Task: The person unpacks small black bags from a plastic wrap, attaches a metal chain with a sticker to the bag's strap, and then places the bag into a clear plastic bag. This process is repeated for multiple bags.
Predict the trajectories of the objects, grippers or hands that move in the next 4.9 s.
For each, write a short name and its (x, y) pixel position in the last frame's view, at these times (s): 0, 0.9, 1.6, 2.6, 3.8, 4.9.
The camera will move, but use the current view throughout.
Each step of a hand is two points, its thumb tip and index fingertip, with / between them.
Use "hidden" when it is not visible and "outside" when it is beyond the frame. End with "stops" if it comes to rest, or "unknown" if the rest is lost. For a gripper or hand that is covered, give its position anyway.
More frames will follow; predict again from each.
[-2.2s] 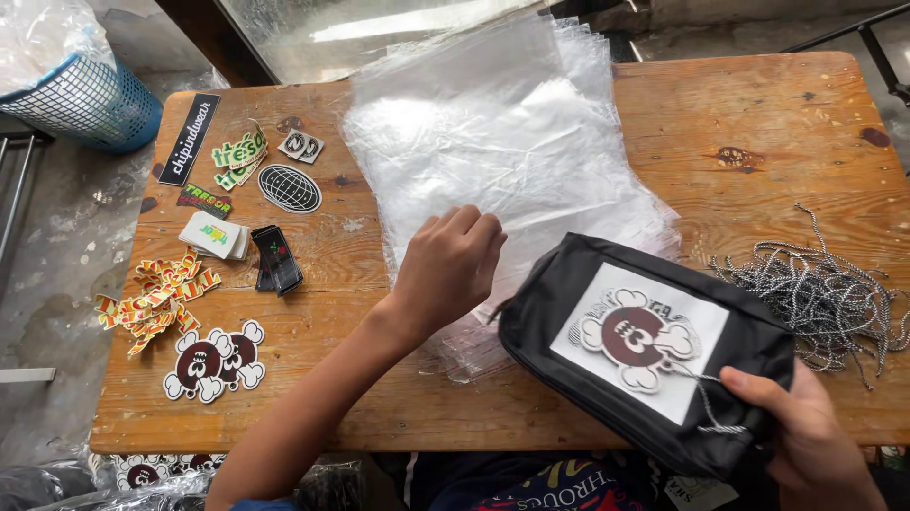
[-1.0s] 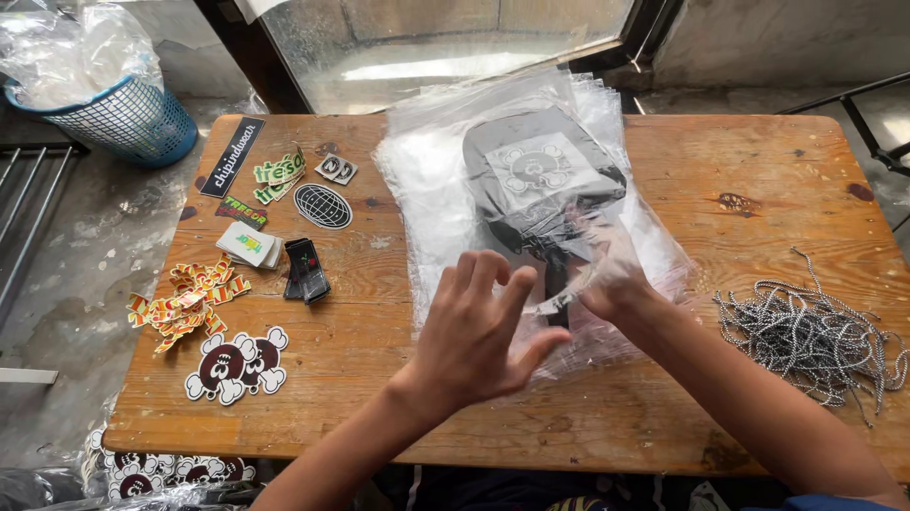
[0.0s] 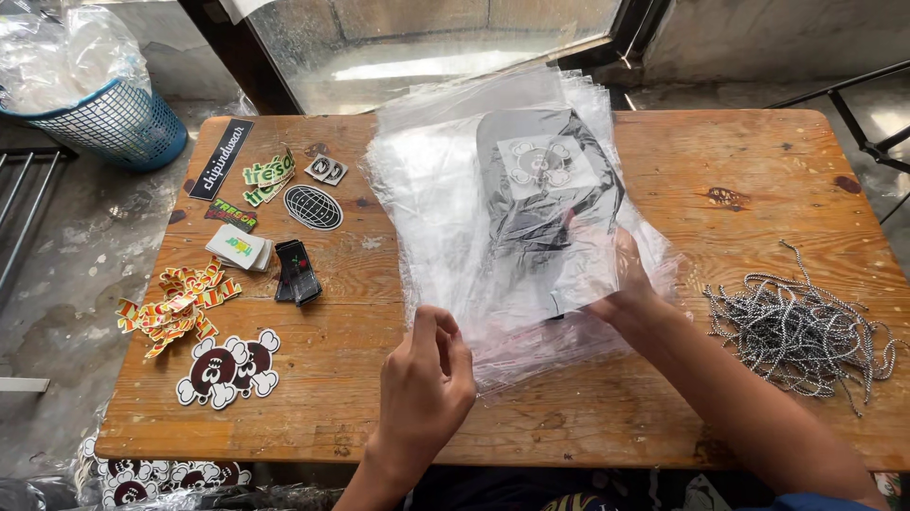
black pouch with white patch and skull tag: (549, 179) (538, 191) (526, 193) (542, 205) stops
clear plastic bag: (519, 199) (508, 230) (503, 231) (442, 226) (529, 204) (521, 216)
small black sticker: hidden hidden hidden (256, 284) (566, 309) (583, 204)
left hand: (457, 344)/(451, 339) (504, 292)/(514, 243) (511, 300)/(503, 245) (488, 406)/(476, 393) (538, 272)/(534, 276) (487, 343)/(511, 281)
right hand: (615, 219)/(564, 214) (563, 270)/(560, 235) (530, 257)/(544, 213) (289, 295)/(290, 295) (598, 364)/(573, 328) (539, 343)/(574, 271)

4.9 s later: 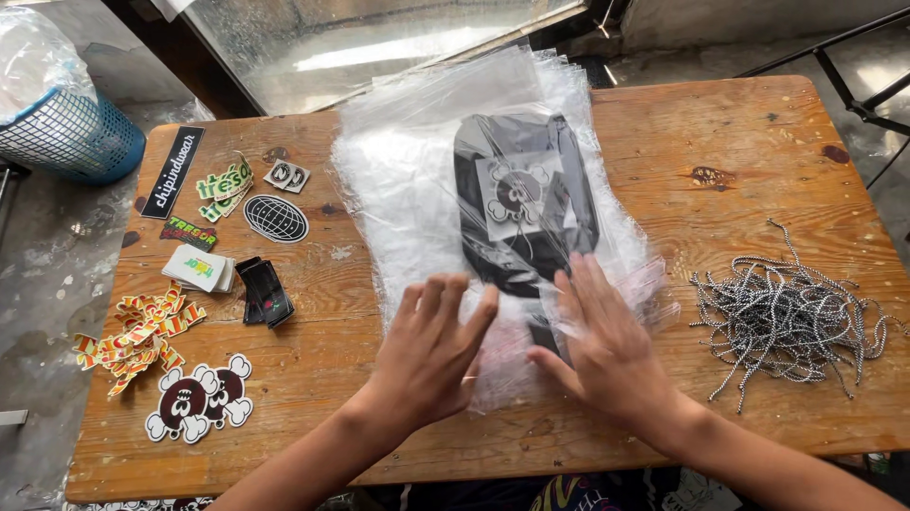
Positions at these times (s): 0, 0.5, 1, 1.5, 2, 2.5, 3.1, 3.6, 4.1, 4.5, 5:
black pouch with white patch and skull tag: (525, 202) (525, 202) (525, 202) (525, 202) (529, 205) (531, 198) (501, 159) outside outside outside outside
clear plastic bag: (498, 220) (504, 229) (504, 229) (494, 209) (485, 185) (488, 180) (509, 156) outside outside outside outside
small black sticker: (556, 199) (556, 199) (556, 199) (556, 199) (561, 217) hidden hidden hidden hidden hidden hidden
left hand: (471, 356)/(492, 291) (421, 377)/(420, 357) (398, 363)/(438, 337) (397, 261)/(414, 288) (444, 282)/(481, 256) (482, 279)/(515, 243) (357, 328)/(252, 271) outside outside outside outside
right hand: (526, 352)/(558, 275) (662, 368)/(656, 344) (645, 338)/(607, 319) (620, 222)/(607, 255) (600, 222)/(599, 256) (574, 246)/(600, 201) (588, 152)/(627, 153) outside outside outside outside

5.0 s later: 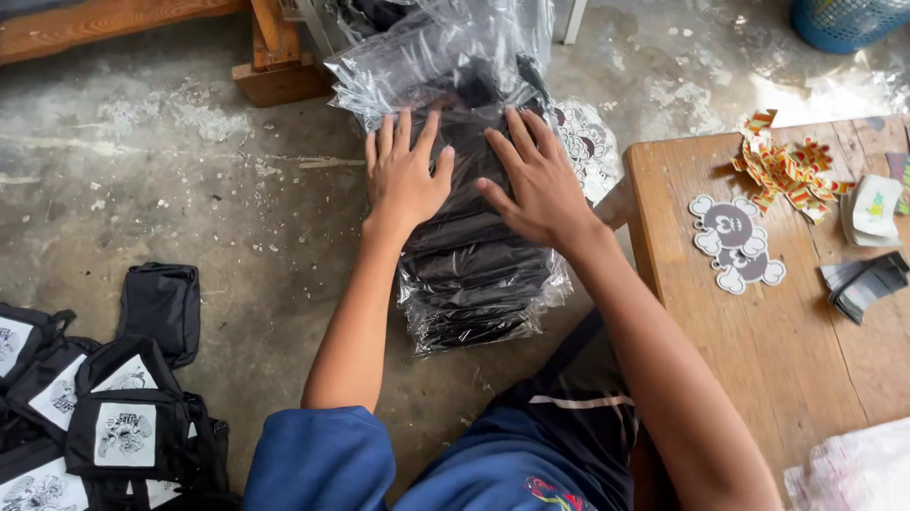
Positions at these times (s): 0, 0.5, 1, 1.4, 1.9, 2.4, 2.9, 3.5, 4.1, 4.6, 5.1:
clear plastic bag: (455, 128) (553, 125) stops
left hand: (451, 151)/(435, 116) (650, 347)/(624, 322) outside outside outside outside outside outside outside outside outside
right hand: (474, 180)/(487, 132) outside outside outside outside outside outside outside outside outside outside

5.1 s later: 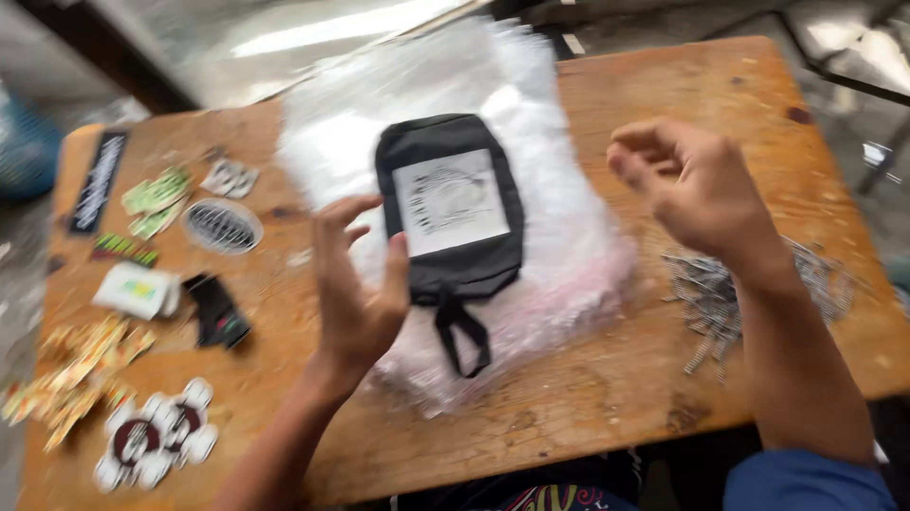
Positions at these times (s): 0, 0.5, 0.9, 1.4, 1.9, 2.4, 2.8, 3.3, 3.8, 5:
metal ball chain: hidden (757, 200) (755, 189) hidden hidden hidden (344, 404) (552, 283) (528, 274) (546, 297)
skull and crossbones sticker tag: (134, 444) (134, 444) (134, 444) (134, 444) (134, 444) (115, 452) (271, 366) (464, 249) (458, 304) (516, 303)
left hand: (397, 238)/(378, 203) (484, 292)/(495, 294) (505, 313)/(519, 318) (538, 470)/(537, 458) (325, 500)/(322, 501) (329, 488)/(322, 488) (283, 484)/(280, 458) (466, 279)/(468, 272) (481, 300)/(468, 305) (505, 311)/(516, 283)
right hand: (611, 158)/(613, 141) (768, 190)/(768, 182) (769, 163)/(761, 172) (552, 105)/(539, 111) (152, 430)/(157, 400) (123, 450)/(148, 432) (302, 362)/(328, 366) (555, 237)/(564, 253) (545, 270)/(514, 262) (541, 288)/(554, 293)

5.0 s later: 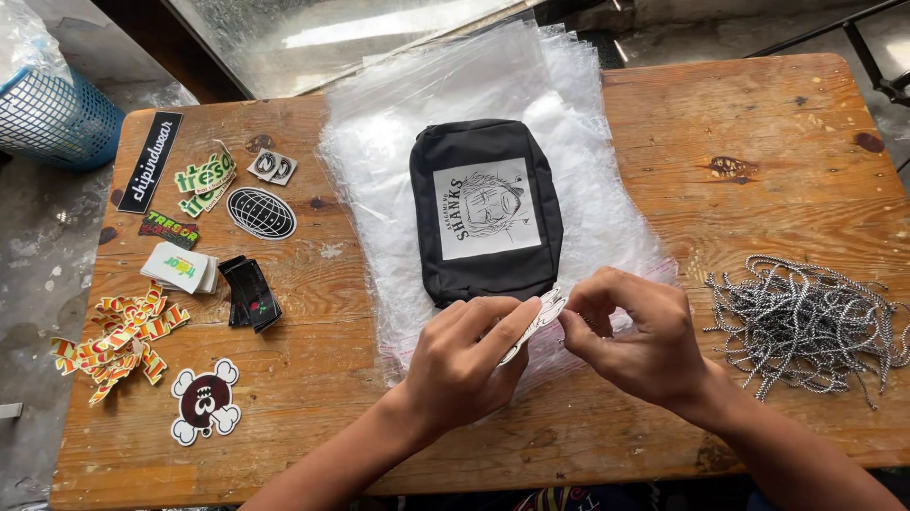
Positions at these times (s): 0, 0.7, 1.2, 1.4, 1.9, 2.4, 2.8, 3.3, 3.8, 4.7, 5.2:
metal ball chain: (566, 321) (563, 335) (565, 325) (567, 327) (595, 349) (576, 313) (606, 289) (577, 337) (547, 333) (503, 328) (498, 335)
skull and crossbones sticker tag: (535, 324) (531, 322) (532, 321) (534, 322) (542, 330) (544, 340) (558, 337) (578, 349) (558, 340) (532, 351) (534, 327)
left hand: (521, 331)/(536, 304) (514, 332)/(536, 302) (514, 332)/(536, 302) (513, 330)/(537, 301) (517, 333)/(545, 304) (503, 333)/(551, 317) (525, 350)/(556, 322) (451, 352)/(491, 327) (479, 318)/(505, 310) (485, 311)/(481, 326) (459, 292)/(453, 307)
right hand: (562, 310)/(574, 317) (562, 310)/(574, 320) (562, 304)/(572, 309) (558, 309)/(568, 305) (572, 311)/(549, 305) (577, 306)/(578, 308) (628, 255)/(628, 251) (567, 349)/(572, 352) (531, 303)/(541, 301) (504, 320)/(509, 322) (545, 299)/(539, 309)

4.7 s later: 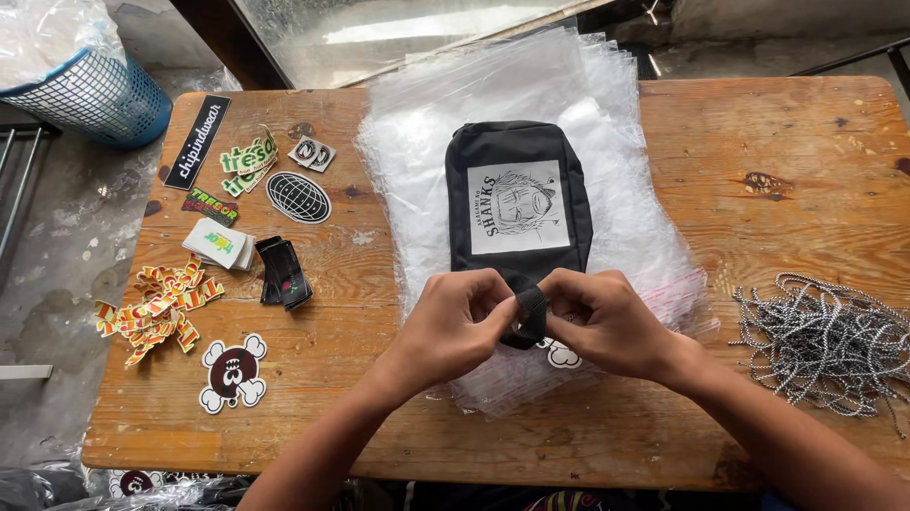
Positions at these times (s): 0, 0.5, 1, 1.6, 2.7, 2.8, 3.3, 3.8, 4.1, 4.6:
metal ball chain: (533, 319) (529, 325) (533, 301) (525, 291) (536, 288) (537, 281) (537, 281) (530, 283) (530, 284) (532, 296)
skull and crossbones sticker tag: (559, 345) (562, 322) (528, 315) (531, 341) (544, 335) (545, 335) (544, 334) (542, 335) (542, 336) (532, 337)
left hand: (518, 301)/(512, 315) (495, 279)/(488, 294) (486, 248)/(472, 270) (511, 277)/(500, 283) (531, 290)/(529, 287) (527, 285)/(530, 283) (526, 284)/(527, 287) (525, 284)/(524, 286) (526, 283)/(527, 286) (524, 285)/(536, 274)
right hand: (534, 313)/(539, 314) (576, 295)/(569, 305) (587, 284)/(578, 283) (534, 283)/(520, 276) (539, 282)/(527, 271) (541, 275)/(527, 267) (537, 278)/(532, 267) (532, 289)/(526, 278) (533, 289)/(528, 279) (540, 289)/(539, 294)

